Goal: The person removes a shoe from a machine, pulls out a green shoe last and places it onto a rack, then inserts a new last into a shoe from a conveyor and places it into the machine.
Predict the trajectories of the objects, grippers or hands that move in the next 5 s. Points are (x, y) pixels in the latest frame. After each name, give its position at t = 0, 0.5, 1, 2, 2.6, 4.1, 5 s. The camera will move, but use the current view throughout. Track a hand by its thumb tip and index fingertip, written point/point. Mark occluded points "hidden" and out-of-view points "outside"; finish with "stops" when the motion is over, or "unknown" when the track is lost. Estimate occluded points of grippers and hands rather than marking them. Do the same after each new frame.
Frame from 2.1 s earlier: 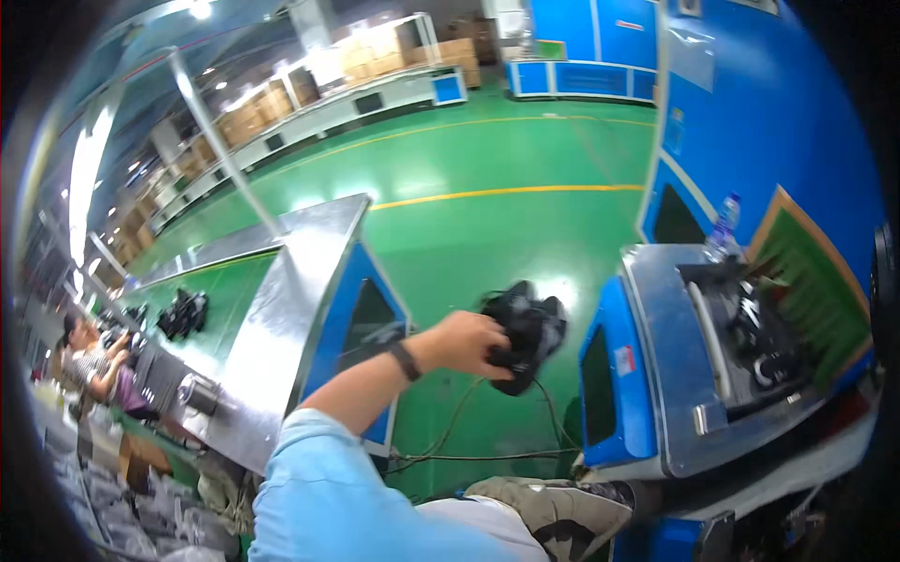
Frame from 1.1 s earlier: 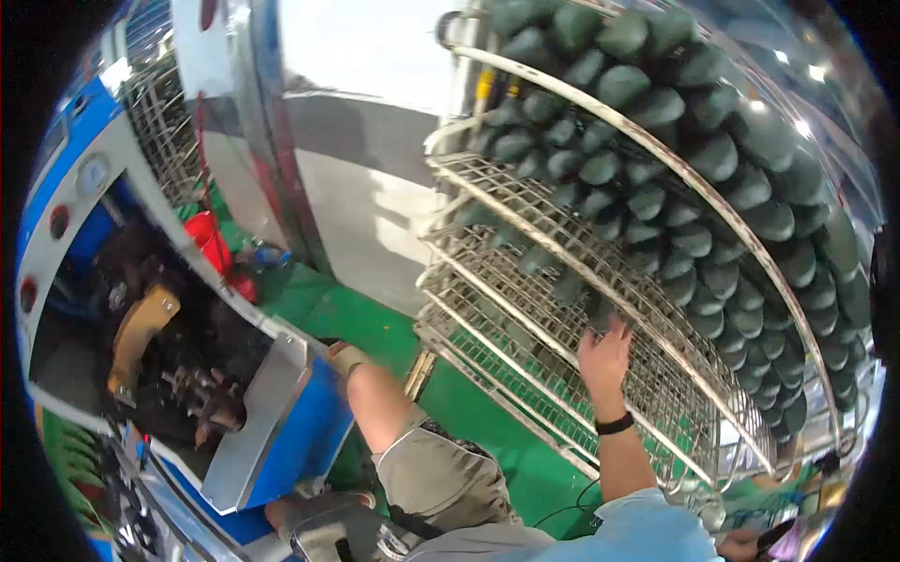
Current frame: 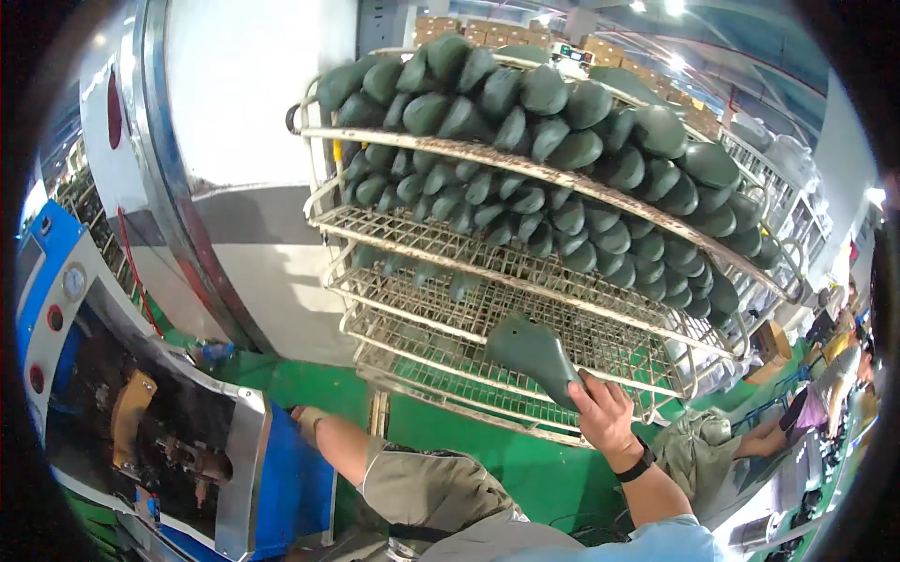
green shoe last: (534, 358) (706, 307) (684, 259) hidden hidden hidden hidden
black sneaker with white markings: hidden hidden hidden hidden outside (136, 444) (203, 501)
green shoe last: hidden hidden hidden hidden outside (138, 454) (239, 481)
right hand: (584, 398)/(572, 382) (729, 356)/(719, 352) (713, 281)/(710, 277) (388, 389)/(385, 381) outside/(235, 540) (143, 429)/(119, 389) (253, 450)/(227, 437)

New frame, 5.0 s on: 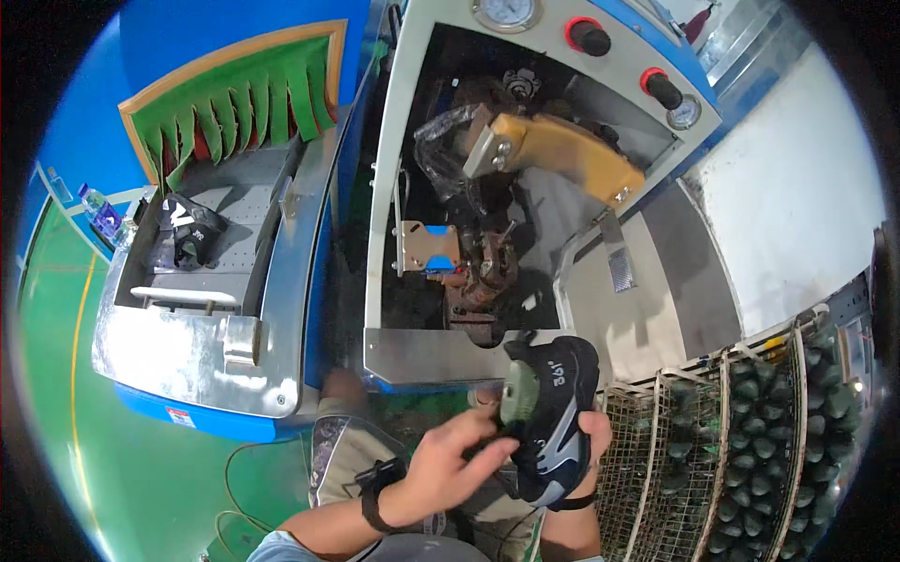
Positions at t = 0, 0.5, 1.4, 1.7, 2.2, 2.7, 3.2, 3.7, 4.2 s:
black sneaker with white markings: (554, 419) (565, 371) (568, 258) (563, 269) (498, 490) (483, 479) (499, 492) (516, 506) (472, 502)
green shoe last: (519, 393) (518, 351) (502, 261) (496, 228) (525, 290) (687, 470) hidden hidden hidden
left hand: (511, 450)/(492, 437) (484, 440)/(479, 421) (468, 448)/(465, 447) (488, 450)/(486, 442) (469, 447)/(477, 453) (447, 459)/(442, 444) (494, 480)/(486, 456) (499, 498)/(505, 476) (435, 481)/(437, 464)
right hand: (580, 420)/(555, 358) (575, 391)/(596, 308) (549, 242)/(570, 180) (554, 295)/(595, 208) (535, 437)/(563, 356) (676, 529)/(689, 485) unknown

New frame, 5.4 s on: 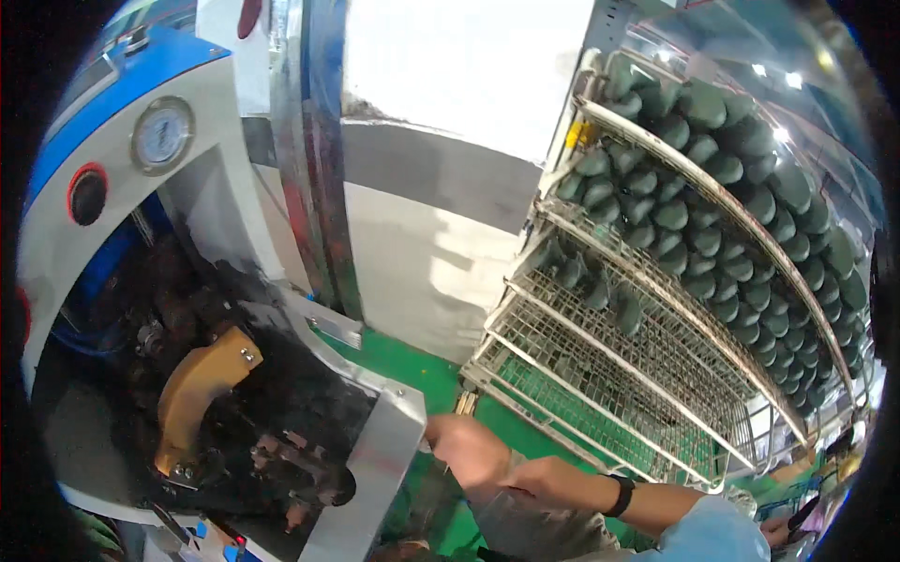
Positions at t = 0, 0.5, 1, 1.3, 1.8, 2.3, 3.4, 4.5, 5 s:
black sneaker with white markings: hidden hidden hidden hidden (403, 474) (308, 408) (469, 532) (447, 500) (464, 529)
green shoe last: hidden hidden hidden hidden (346, 493) hidden (304, 442) (797, 393) (752, 356)
right hand: (509, 497)/(500, 489) outside outside/(526, 526) (537, 560)/(497, 532) (412, 509)/(347, 415) (272, 437)/(211, 365) (514, 537)/(482, 528) (805, 416)/(794, 409) (763, 392)/(769, 375)

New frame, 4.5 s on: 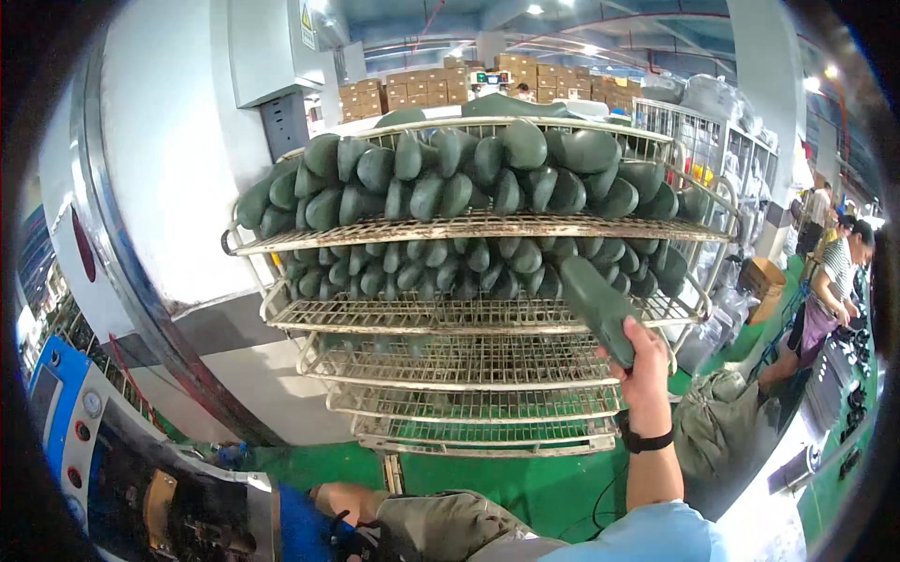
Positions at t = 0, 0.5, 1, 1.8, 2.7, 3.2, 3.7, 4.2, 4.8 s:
black sneaker with white markings: (352, 541) (367, 555) hidden hidden hidden hidden hidden hidden hidden
green shoe last: (598, 306) (550, 298) hidden hidden hidden hidden hidden hidden hidden
black sneaker with white markings: hidden hidden hidden hidden hidden hidden hidden outside (273, 532)
green shoe last: hidden hidden hidden hidden hidden hidden hidden outside (258, 537)
left hand: (350, 559)/(347, 551) outside unknown
right hand: (632, 319)/(617, 318) (592, 317)/(589, 298) (387, 408)/(386, 400) (319, 561)/(315, 556) (324, 496)/(346, 491) (318, 489)/(336, 485) (336, 504)/(343, 498) outside/(279, 551) (280, 516)/(254, 505)

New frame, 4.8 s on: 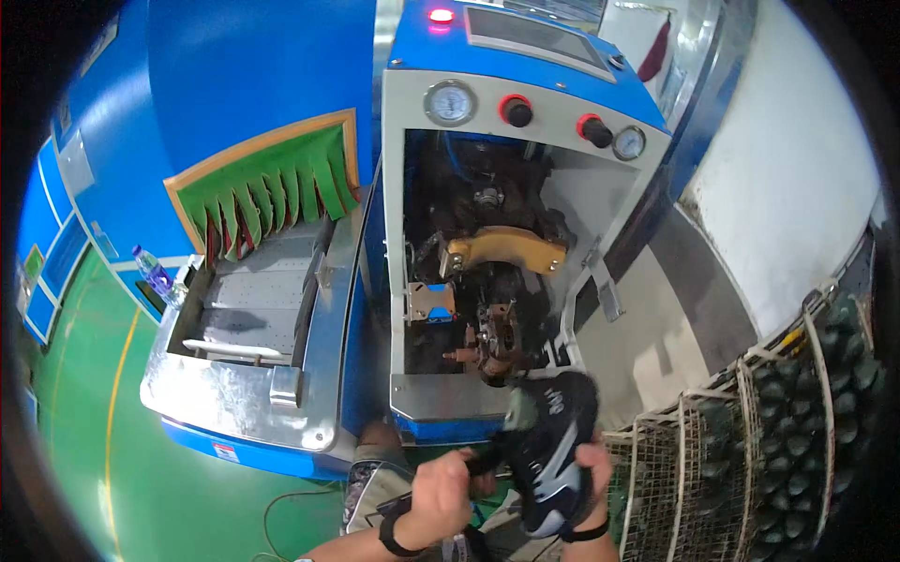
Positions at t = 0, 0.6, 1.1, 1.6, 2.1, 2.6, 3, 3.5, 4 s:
black sneaker with white markings: (548, 450) (539, 319) (508, 265) (570, 398) (536, 473) (515, 512) outside outside outside
green shoe last: (520, 409) hidden hidden (563, 319) (496, 307) outside hidden hidden hidden
left hand: (477, 469)/(472, 465) (470, 497)/(470, 499) (441, 476)/(443, 478) (444, 436)/(476, 434) (434, 466)/(441, 467) (472, 504)/(469, 480) outside/(521, 538) outside outside/(505, 554)
right hand: (573, 455)/(559, 397) (510, 298)/(526, 241) (494, 278)/(520, 225) (512, 447)/(545, 396) (503, 309)/(515, 288) outside unknown

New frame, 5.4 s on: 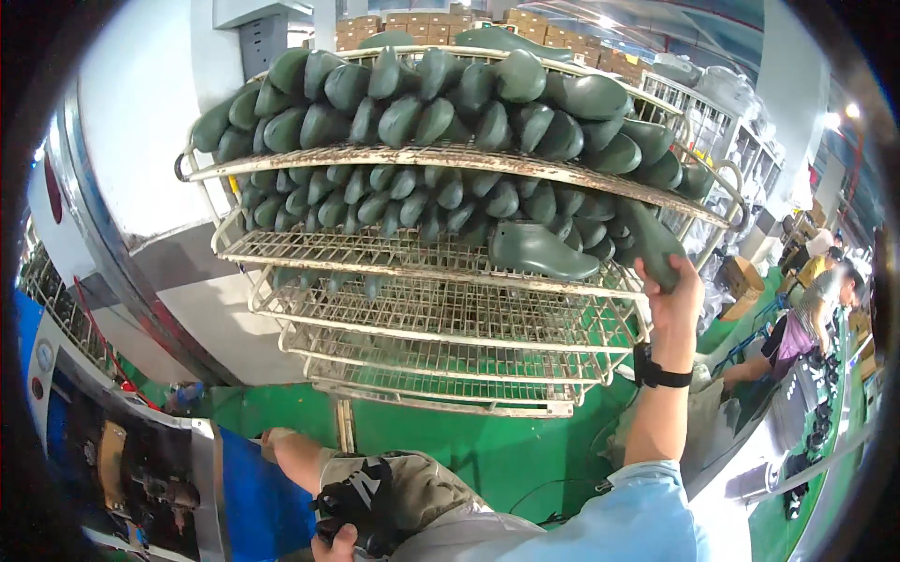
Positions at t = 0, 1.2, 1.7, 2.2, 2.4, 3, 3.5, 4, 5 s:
green shoe last: (652, 246) (644, 177) hidden hidden hidden hidden hidden hidden hidden
black sneaker with white markings: hidden hidden hidden hidden hidden (205, 561) (250, 493) (133, 463) (122, 463)
green shoe last: hidden hidden hidden hidden hidden outside (238, 497) (202, 498) (123, 492)
left hand: (349, 526)/(348, 520) (332, 541)/(328, 533) unknown
right hand: (672, 255)/(664, 248) (623, 202)/(629, 176) unknown

